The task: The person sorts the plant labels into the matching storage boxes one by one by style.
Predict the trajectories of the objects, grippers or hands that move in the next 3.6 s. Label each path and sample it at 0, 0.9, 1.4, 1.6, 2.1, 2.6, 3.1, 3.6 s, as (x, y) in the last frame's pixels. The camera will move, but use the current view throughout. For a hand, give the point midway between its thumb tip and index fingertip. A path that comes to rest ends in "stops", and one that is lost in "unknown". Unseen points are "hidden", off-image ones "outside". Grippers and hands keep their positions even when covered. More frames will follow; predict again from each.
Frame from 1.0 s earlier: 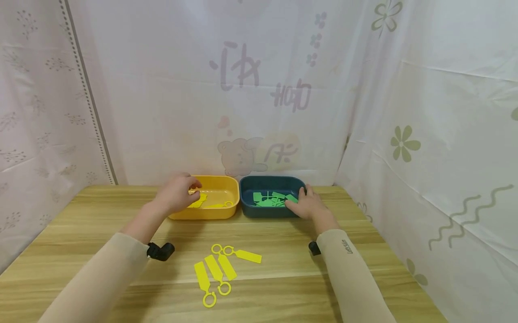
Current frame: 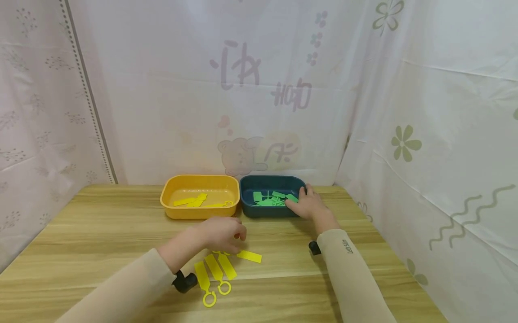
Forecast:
yellow ring-top plant label: (247, 256) (250, 258) (250, 259) (249, 260) (249, 259) (248, 245) (243, 211) (231, 190)
left hand: (250, 248) (255, 258) (257, 263) (258, 263) (258, 261) (255, 250) (250, 218) (239, 194)

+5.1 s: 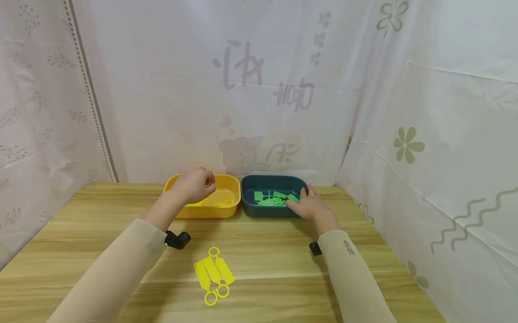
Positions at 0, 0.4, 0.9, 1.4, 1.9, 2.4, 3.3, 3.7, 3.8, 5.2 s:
yellow ring-top plant label: (223, 268) (223, 268) (223, 268) (223, 268) (232, 262) (235, 257) (232, 255) (232, 253) stops
left hand: (223, 187) (227, 191) (233, 216) (229, 253) (238, 261) (238, 256) (235, 258) (237, 256) (237, 255) (239, 251)

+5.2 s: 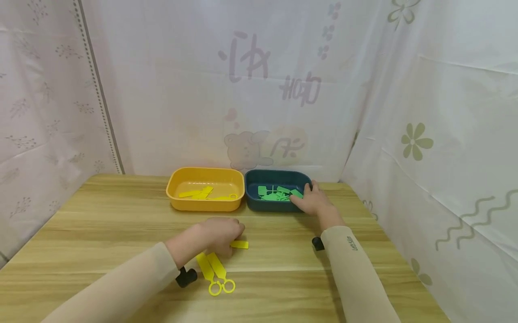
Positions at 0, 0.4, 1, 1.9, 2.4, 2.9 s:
yellow ring-top plant label: (236, 244) (237, 244) (237, 242) (239, 228) (234, 187) (224, 180)
left hand: (242, 245) (243, 245) (243, 244) (245, 231) (239, 192) (230, 184)

